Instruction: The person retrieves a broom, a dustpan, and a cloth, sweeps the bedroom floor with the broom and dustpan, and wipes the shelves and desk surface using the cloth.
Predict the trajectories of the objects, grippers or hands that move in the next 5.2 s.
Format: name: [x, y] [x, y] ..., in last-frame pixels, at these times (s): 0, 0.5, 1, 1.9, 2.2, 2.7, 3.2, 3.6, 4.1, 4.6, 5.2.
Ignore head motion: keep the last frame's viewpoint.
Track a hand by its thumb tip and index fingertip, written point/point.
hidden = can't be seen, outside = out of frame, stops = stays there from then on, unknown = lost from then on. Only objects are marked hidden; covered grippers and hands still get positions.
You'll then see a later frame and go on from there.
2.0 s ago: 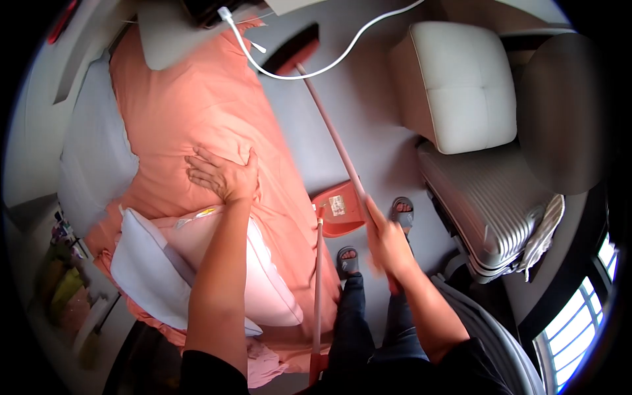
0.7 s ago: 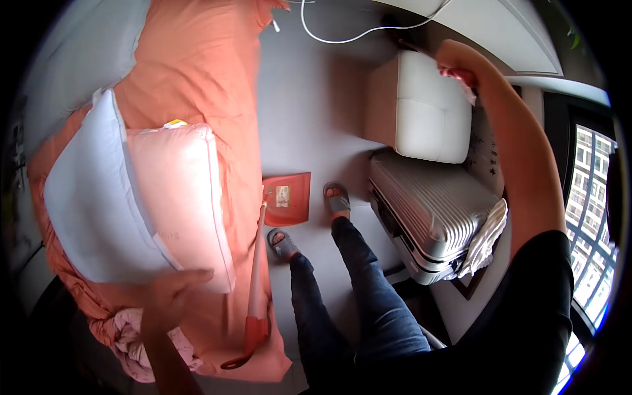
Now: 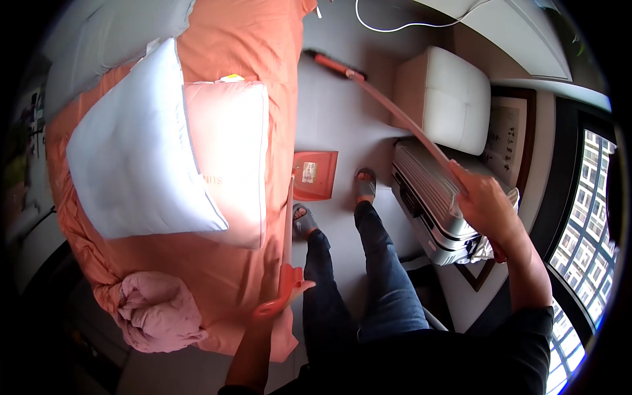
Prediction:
red broom with long pink handle: [407, 121] [372, 80] [429, 210] [402, 257] [374, 217] [405, 260] [385, 301] [392, 265] [385, 318] [363, 238] [376, 314]
red long-handled dustpan: [300, 184] [312, 213] [315, 252] [307, 235] [306, 244] [309, 234] [310, 227] [313, 256] [314, 264] [322, 287] [309, 288]
left hand: [304, 272]/[295, 264] [318, 309]/[320, 311] [320, 331]/[320, 326] [307, 324]/[311, 318] [305, 326]/[310, 322] [314, 313]/[317, 310] [309, 303]/[312, 299] [313, 339]/[317, 333] [308, 349]/[314, 342] [313, 366]/[314, 360] [301, 360]/[306, 353]
right hand: [466, 187]/[453, 156] [401, 109]/[392, 97] [481, 244]/[466, 227] [447, 289]/[437, 274] [414, 238]/[399, 224] [451, 296]/[441, 283] [431, 328]/[425, 313] [425, 291]/[417, 279] [434, 340]/[421, 333] [371, 255]/[369, 244] [423, 329]/[410, 323]

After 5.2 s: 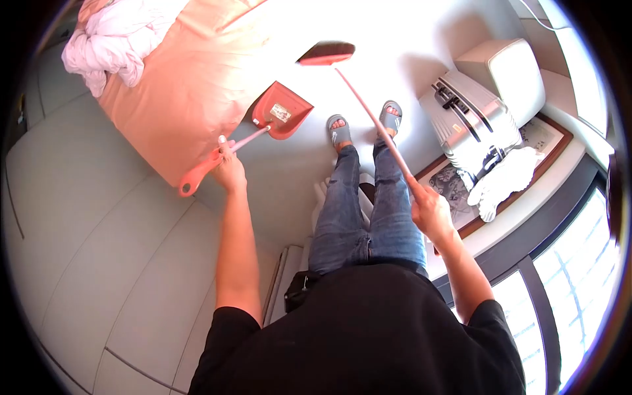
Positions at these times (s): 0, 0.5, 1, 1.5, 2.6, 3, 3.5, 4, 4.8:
red broom with long pink handle: [379, 126] [368, 137] [394, 141] [326, 207] [324, 200] [307, 212] [305, 213] [285, 199] [278, 243]
red long-handled dustpan: [271, 124] [275, 122] [273, 127] [278, 144] [264, 151] [268, 160] [264, 167] [257, 165] [257, 163]
left hand: [218, 138]/[229, 143] [226, 121]/[234, 129] [230, 165]/[235, 170] [243, 193]/[248, 196] [209, 210]/[218, 207] [216, 220]/[225, 218] [211, 231]/[220, 227] [197, 216]/[204, 214] [234, 227]/[226, 229]
right hand: [419, 199]/[411, 173] [388, 192]/[381, 171] [442, 228]/[434, 198] [358, 258]/[357, 234] [364, 257]/[358, 232] [335, 248]/[333, 225] [359, 280]/[357, 247] [314, 226]/[311, 214] [301, 274]/[306, 252]

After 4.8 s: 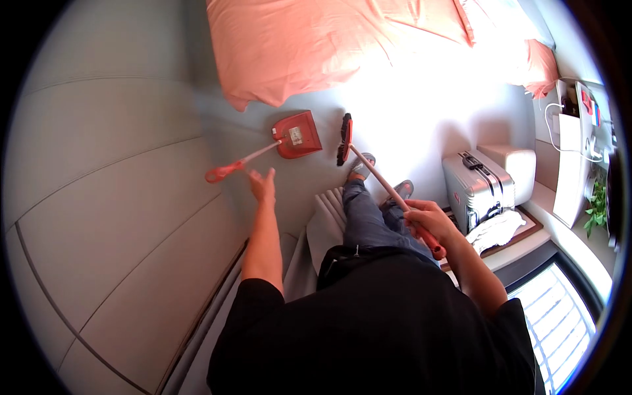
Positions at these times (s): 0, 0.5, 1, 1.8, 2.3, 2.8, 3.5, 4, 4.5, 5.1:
red broom with long pink handle: [384, 183] [421, 181] [342, 102] hidden hidden hidden hidden hidden hidden hidden
white striped cloth: [496, 230] [496, 230] [496, 230] [503, 231] [536, 241] [569, 222] [580, 221] [590, 192] [589, 186] [583, 205]
leafy green potted plant: [597, 205] [597, 205] [597, 205] [597, 205] [597, 205] [595, 200] [584, 149] [580, 139] [579, 136] [577, 131]
left hand: [274, 168]/[255, 168] [400, 208]/[407, 176] [336, 76]/[327, 80] [499, 89]/[488, 82] [590, 165]/[586, 166] [595, 182]/[593, 183] [581, 139]/[578, 140] [581, 127]/[578, 128] stops
right hand: [406, 215]/[401, 203] [420, 207]/[414, 201] [465, 203]/[462, 200] [491, 235]/[490, 236] [531, 247]/[530, 247] [567, 230]/[563, 232] [586, 209]/[585, 212] [595, 183]/[595, 183] [592, 173]/[594, 173] [584, 195]/[587, 197]

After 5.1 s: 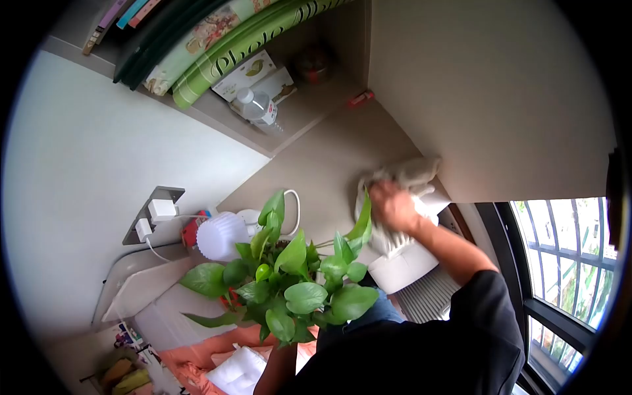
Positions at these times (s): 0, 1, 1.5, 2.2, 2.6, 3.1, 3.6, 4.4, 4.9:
white striped cloth: [397, 202] [406, 201] [377, 134] [324, 124] [316, 129] [333, 146] [367, 159] outside outside
leafy green potted plant: [286, 276] [272, 250] stops
clear plastic water bottle: [261, 112] [261, 112] [261, 112] [258, 156] [229, 195] [270, 119] [253, 116] stops
stack of thin books with purple cover: [120, 18] [120, 18] [120, 18] [120, 18] [120, 18] [120, 18] [120, 18] outside outside
left hand: [279, 302]/[282, 293] [268, 281]/[271, 268] [260, 351]/[267, 346] [257, 168]/[261, 130] [227, 233]/[230, 193] [263, 126]/[272, 108] [249, 111]/[256, 84] outside unknown
right hand: [372, 199]/[367, 182] [384, 208]/[382, 187] [354, 133]/[351, 117] [295, 135]/[290, 122] [299, 158]/[288, 149] [316, 167]/[301, 151] [348, 173]/[338, 155] unknown

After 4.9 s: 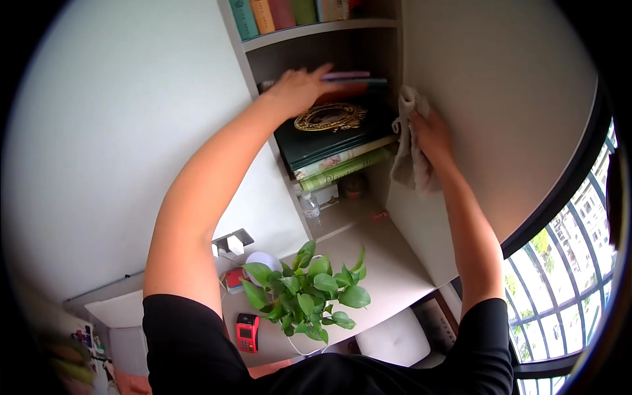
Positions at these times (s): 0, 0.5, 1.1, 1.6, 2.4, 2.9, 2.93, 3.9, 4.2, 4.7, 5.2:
white striped cloth: [411, 140] [349, 131] [323, 120] [358, 112] [372, 200] [401, 130] [400, 109] [360, 121] [369, 94] [436, 99] [377, 18]
stack of thin books with purple cover: [331, 85] [326, 88] [327, 78] [334, 87] [336, 97] [314, 95] stops
left hand: [304, 93]/[343, 86] [300, 99]/[331, 84] [297, 87]/[331, 71] [310, 107]/[336, 86] [319, 157]/[336, 103] [330, 164]/[298, 120] [332, 162]/[298, 120] [335, 164]/[314, 125] [338, 163]/[307, 121] [296, 14]/outside outside
right hand: [411, 115]/[416, 109] [300, 122]/[305, 119] [332, 150]/[317, 135] [357, 131]/[361, 121] [366, 212]/[365, 201] [409, 141]/[414, 122] [402, 121]/[407, 102] [370, 127]/[362, 122] [364, 105]/[360, 97] [464, 78]/[457, 64] [362, 17]/[371, 15]

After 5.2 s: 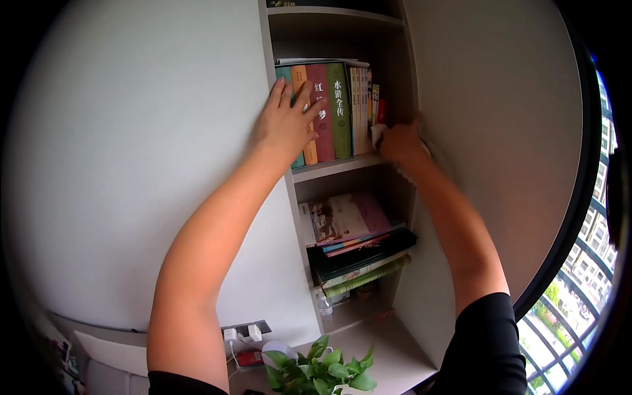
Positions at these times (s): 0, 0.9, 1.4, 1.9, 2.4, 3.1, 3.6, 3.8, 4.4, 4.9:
white striped cloth: [397, 148] [402, 142] [337, 87] [392, 126] [372, 212] [379, 314] [353, 312] [375, 338] [392, 360] [363, 317]
clear plastic water bottle: [325, 307] [325, 307] [325, 307] [325, 307] [325, 307] [325, 307] [325, 307] [325, 307] [340, 315] [346, 301]
left hand: [315, 132]/[323, 100] [311, 124]/[324, 103] [298, 117]/[295, 102] [307, 120]/[307, 108] [321, 153]/[317, 136] [354, 272]/[347, 248] [351, 268]/[349, 236] [353, 269]/[352, 236] [349, 326]/[335, 314] [361, 309]/[349, 296]
right hand: [386, 147]/[393, 143] [407, 142]/[408, 130] [344, 76]/[340, 62] [395, 119]/[385, 107] [382, 210]/[371, 202] [395, 305]/[386, 303] [345, 321]/[341, 314] [362, 344]/[359, 340] [377, 365]/[378, 356] [338, 319]/[339, 314]

